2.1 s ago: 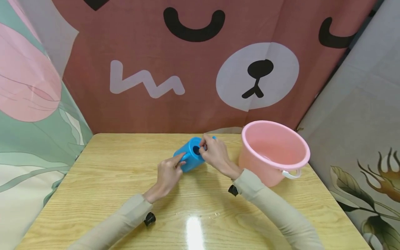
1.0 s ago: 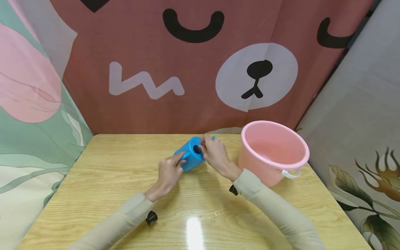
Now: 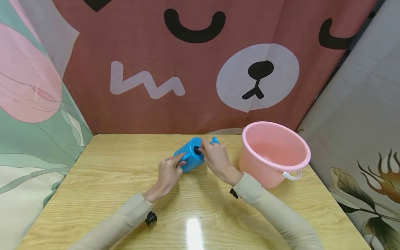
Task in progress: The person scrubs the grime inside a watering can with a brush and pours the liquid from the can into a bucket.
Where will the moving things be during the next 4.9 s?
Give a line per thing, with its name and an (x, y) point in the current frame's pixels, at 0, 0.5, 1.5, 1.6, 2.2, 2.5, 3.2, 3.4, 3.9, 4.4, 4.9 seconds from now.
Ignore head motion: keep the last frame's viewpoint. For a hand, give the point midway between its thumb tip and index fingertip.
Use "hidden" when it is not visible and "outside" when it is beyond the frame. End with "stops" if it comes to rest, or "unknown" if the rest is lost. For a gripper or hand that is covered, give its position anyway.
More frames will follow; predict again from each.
right hand: (202, 149) (202, 147) (202, 145) (201, 146) (205, 144) (207, 143) (199, 146) (199, 146) (200, 144) (201, 141) (205, 135)

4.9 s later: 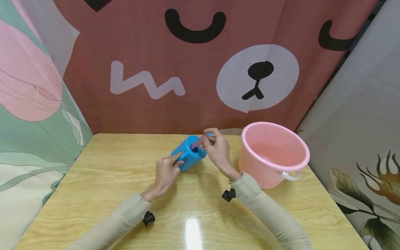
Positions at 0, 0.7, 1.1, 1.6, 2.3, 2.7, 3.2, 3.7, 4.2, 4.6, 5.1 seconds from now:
right hand: (205, 135) (204, 137) (202, 135) (202, 137) (202, 138) (202, 141) (202, 140) (206, 138) (202, 145) (204, 138) (202, 148)

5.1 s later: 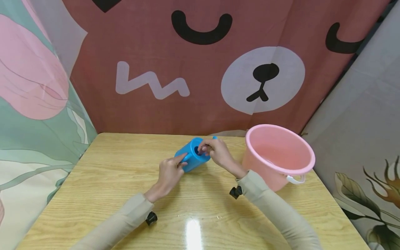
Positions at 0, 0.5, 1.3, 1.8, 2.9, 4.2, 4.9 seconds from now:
right hand: (205, 150) (211, 146) (206, 151) (201, 153) (204, 155) (210, 154) (215, 153)

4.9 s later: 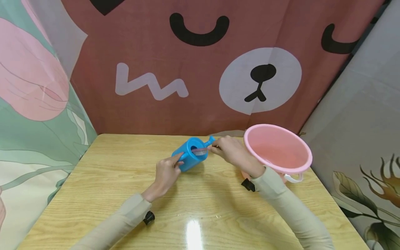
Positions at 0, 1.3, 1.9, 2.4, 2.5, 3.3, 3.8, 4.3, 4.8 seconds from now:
right hand: (213, 152) (220, 151) (219, 153) (219, 153) (219, 154) (217, 157) (215, 163) stops

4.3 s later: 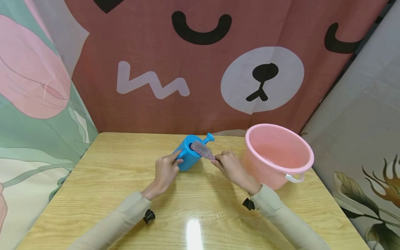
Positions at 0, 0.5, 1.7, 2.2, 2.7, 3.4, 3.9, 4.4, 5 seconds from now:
mauve scrubbing brush: (208, 154) (208, 155) (223, 165) (224, 172) (225, 178) stops
right hand: (216, 163) (215, 166) (224, 172) (226, 179) (227, 183) (226, 184) (227, 182) (229, 174) (231, 169)

